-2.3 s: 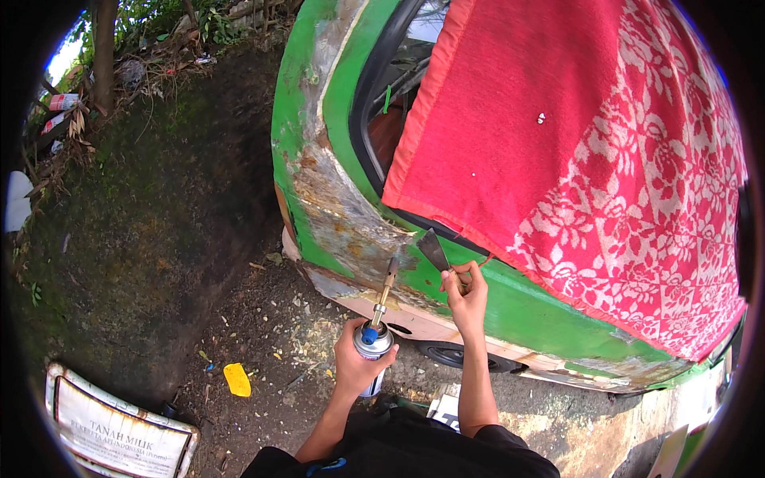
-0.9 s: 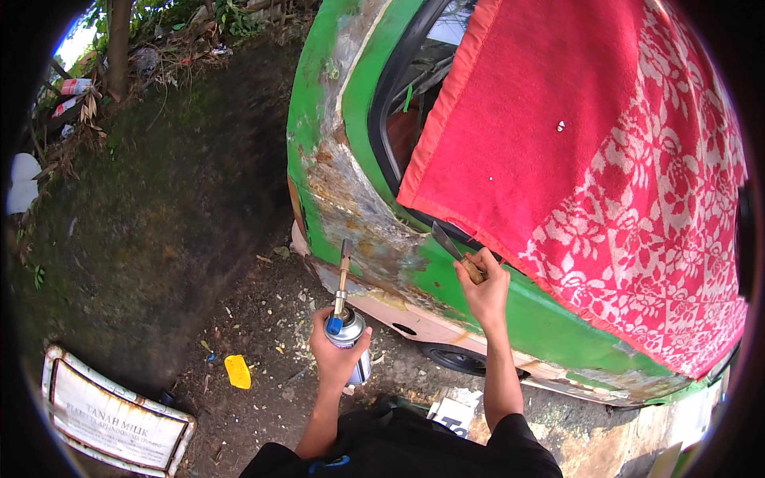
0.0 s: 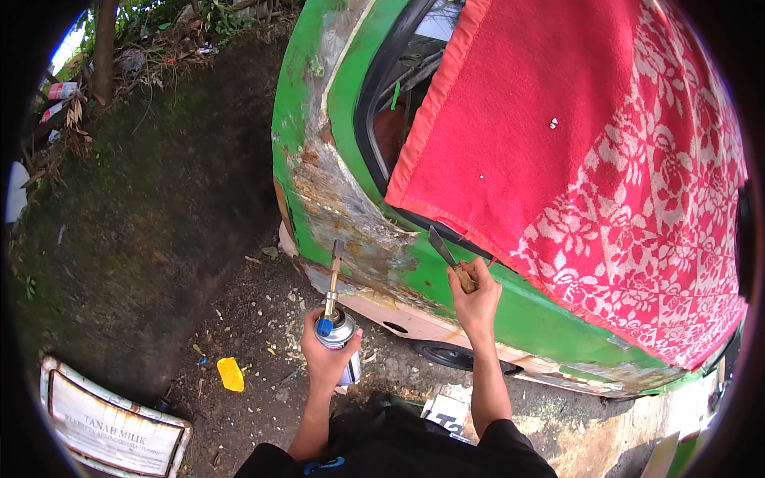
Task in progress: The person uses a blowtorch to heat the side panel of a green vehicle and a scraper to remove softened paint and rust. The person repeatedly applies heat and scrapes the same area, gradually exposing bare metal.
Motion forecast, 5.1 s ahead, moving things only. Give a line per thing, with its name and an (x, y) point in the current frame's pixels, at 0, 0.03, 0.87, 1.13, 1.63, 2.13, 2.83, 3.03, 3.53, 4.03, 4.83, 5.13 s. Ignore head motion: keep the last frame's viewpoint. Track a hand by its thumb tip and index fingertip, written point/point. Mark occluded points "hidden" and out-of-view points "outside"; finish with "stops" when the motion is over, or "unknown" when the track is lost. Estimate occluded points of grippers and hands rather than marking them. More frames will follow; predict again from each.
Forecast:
gas canister blowtorch with blue knob: (332, 323) (334, 324) (348, 319) (346, 325) (332, 326) (316, 321) (310, 323) (298, 326) (334, 324) (363, 322) stops
metal scraper with wooden handle: (451, 259) (451, 260) (436, 249) (449, 258) (447, 255) (442, 249) (417, 242) (435, 249) (433, 277) (436, 289) stops
left hand: (360, 333)/(330, 314) (362, 334)/(332, 314) (375, 332)/(347, 312) (374, 335)/(347, 315) (361, 336)/(331, 317) (344, 324)/(316, 309) (336, 328)/(305, 312) (328, 332)/(296, 317) (361, 336)/(333, 316) (384, 337)/(359, 314) (390, 339)/(366, 316) (391, 339)/(365, 316)
right hand: (444, 267)/(460, 272) (446, 268)/(462, 272) (436, 261)/(452, 266) (449, 268)/(464, 274) (445, 262)/(460, 267) (440, 259)/(455, 264) (419, 251)/(434, 254) (428, 259)/(443, 264) (436, 283)/(446, 288) (441, 295)/(448, 300) stops

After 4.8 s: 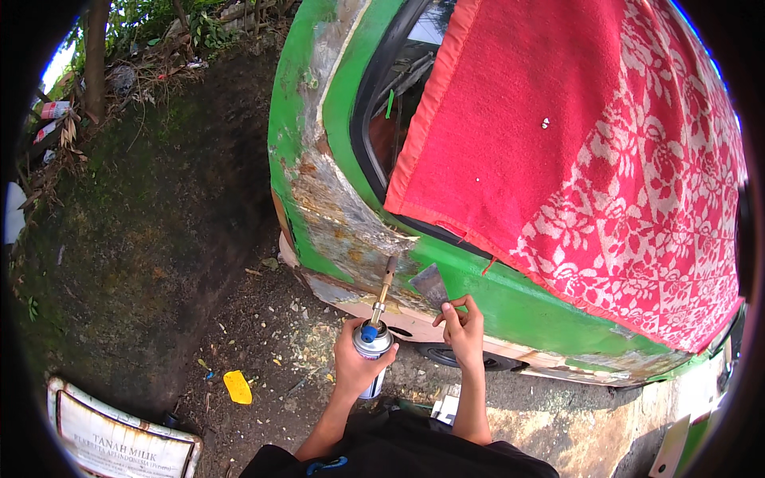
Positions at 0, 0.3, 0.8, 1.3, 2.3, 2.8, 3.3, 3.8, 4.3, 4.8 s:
gas canister blowtorch with blue knob: (373, 333) (373, 333) (316, 328) (307, 326) (319, 327) (315, 332) (306, 331) stops
metal scraper with wooden handle: (439, 298) (437, 298) (446, 262) (442, 257) (421, 249) (434, 272) (418, 266) (414, 258) (421, 263) (419, 264)
left hand: (396, 347)/(370, 326) (396, 347)/(370, 326) (347, 330)/(316, 318) (336, 329)/(306, 319) (347, 332)/(315, 318) (343, 336)/(312, 322) (339, 335)/(305, 321) stops
right hand: (446, 303)/(449, 309) (444, 303)/(448, 308) (447, 275)/(459, 273) (446, 270)/(459, 270) (427, 264)/(440, 264) (435, 281)/(445, 286) (421, 274)/(432, 275) stops

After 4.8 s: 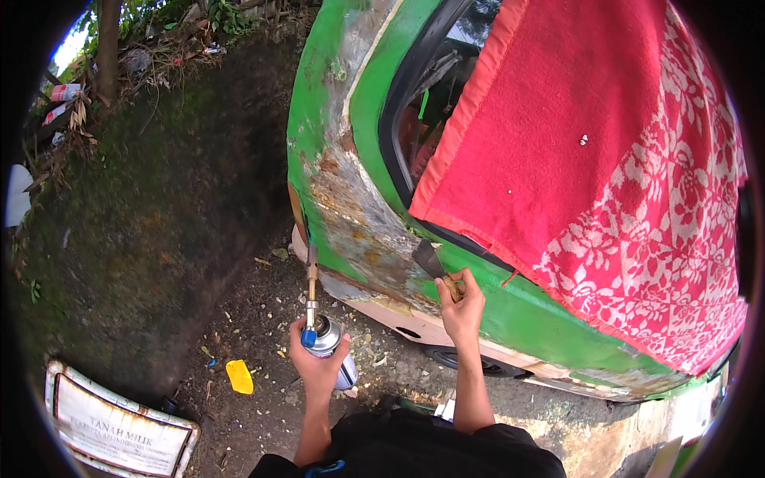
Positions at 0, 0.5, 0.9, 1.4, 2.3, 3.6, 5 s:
metal scraper with wooden handle: (439, 271) (433, 265) (432, 272) (431, 266) (426, 261) (415, 257) (410, 255)
right hand: (438, 276)/(450, 282) (434, 272)/(446, 276) (435, 281)/(446, 284) (433, 272)/(445, 278) (427, 268)/(440, 274) (416, 269)/(427, 276) (408, 267)/(421, 274)

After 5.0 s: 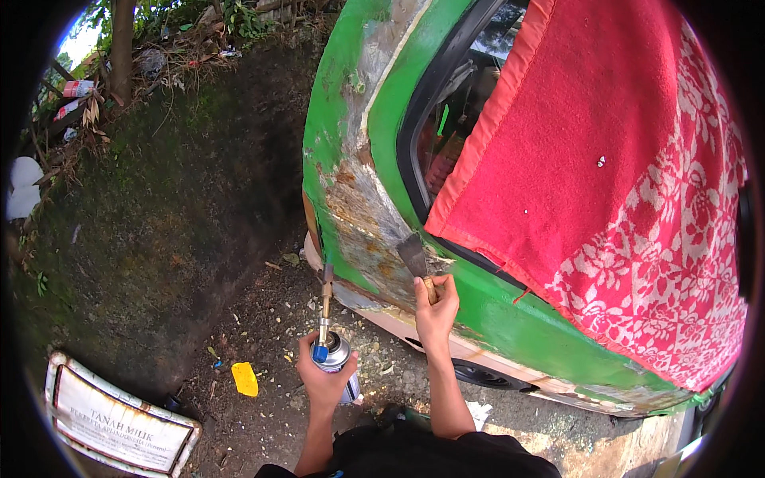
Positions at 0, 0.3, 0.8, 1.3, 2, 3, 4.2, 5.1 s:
gas canister blowtorch with blue knob: (327, 347) (333, 346) (331, 347) (331, 351) (330, 348) (328, 351) (352, 345) (375, 346)
metal scraper with wooden handle: (421, 269) (425, 270) (431, 283) (423, 268) (423, 277) (419, 265) (437, 290) (443, 246)
left hand: (355, 354)/(325, 337) (360, 354)/(329, 336) (359, 355)/(329, 338) (359, 360)/(329, 342) (356, 356)/(327, 338) (352, 359)/(323, 341) (381, 357)/(352, 334) (398, 361)/(373, 335)
right hand: (418, 281)/(431, 288) (422, 280)/(433, 287) (428, 289)/(438, 296) (419, 279)/(430, 286) (421, 286)/(431, 294) (415, 275)/(424, 283) (446, 297)/(446, 303) (451, 259)/(463, 258)

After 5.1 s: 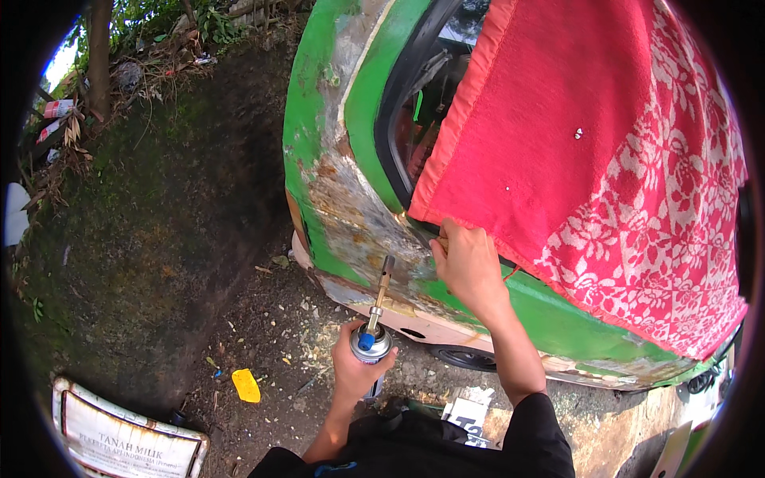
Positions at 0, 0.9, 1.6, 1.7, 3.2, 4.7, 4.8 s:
gas canister blowtorch with blue knob: (371, 337) (322, 337) (334, 338) (333, 339) (345, 342) (361, 325) (363, 325)
metal scraper with wooden handle: (428, 231) (416, 229) (421, 233) (421, 236) (421, 233) (413, 274) (414, 273)
left hand: (395, 350)/(367, 326) (352, 346)/(322, 330) (360, 349)/(330, 330) (361, 350)/(331, 331) (371, 352)/(342, 331) (386, 338)/(358, 315) (387, 337)/(359, 315)
right hand: (438, 242)/(449, 241) (427, 237)/(438, 235) (431, 250)/(443, 244) (433, 251)/(445, 246) (448, 252)/(448, 242) (416, 285)/(424, 280) (417, 283)/(424, 279)

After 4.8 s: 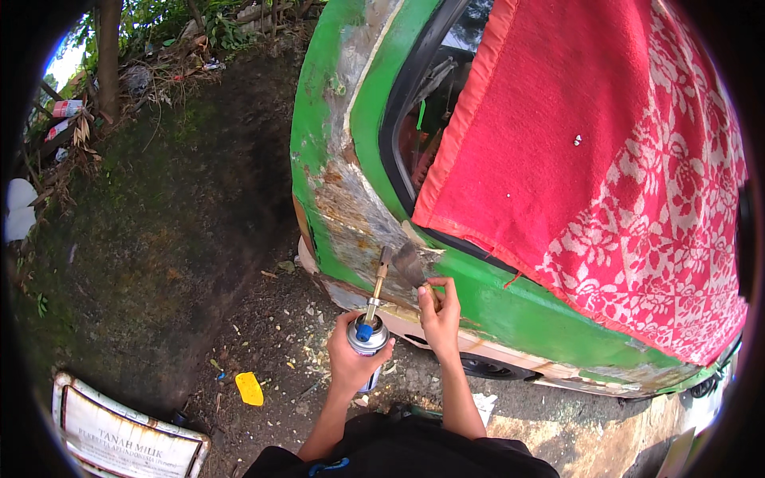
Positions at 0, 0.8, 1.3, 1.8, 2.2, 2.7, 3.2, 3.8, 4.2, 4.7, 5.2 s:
gas canister blowtorch with blue knob: (367, 329) (346, 320) (313, 327) (320, 336) (322, 339) (323, 343) (327, 339) (326, 338) (323, 342) (326, 343) (335, 343)
metal scraper with wooden handle: (418, 278) (416, 267) (409, 261) (409, 267) (408, 266) (403, 258) (405, 255) (398, 252) (395, 244) (368, 201) (407, 279)
left hand: (391, 341)/(364, 319) (376, 329)/(344, 309) (345, 332)/(312, 317) (349, 341)/(319, 326) (351, 344)/(320, 327) (353, 348)/(322, 333) (354, 344)/(323, 328) (355, 343)/(323, 329) (350, 345)/(320, 331) (353, 350)/(320, 334) (364, 350)/(333, 334)
right hand: (421, 289)/(429, 284) (417, 280)/(422, 280) (409, 272)/(418, 277) (405, 272)/(415, 277) (409, 278)/(419, 282) (403, 269)/(415, 273) (406, 265)/(417, 268) (396, 257)/(408, 259) (395, 251)/(408, 254) (376, 219)/(389, 222) (409, 288)/(418, 289)

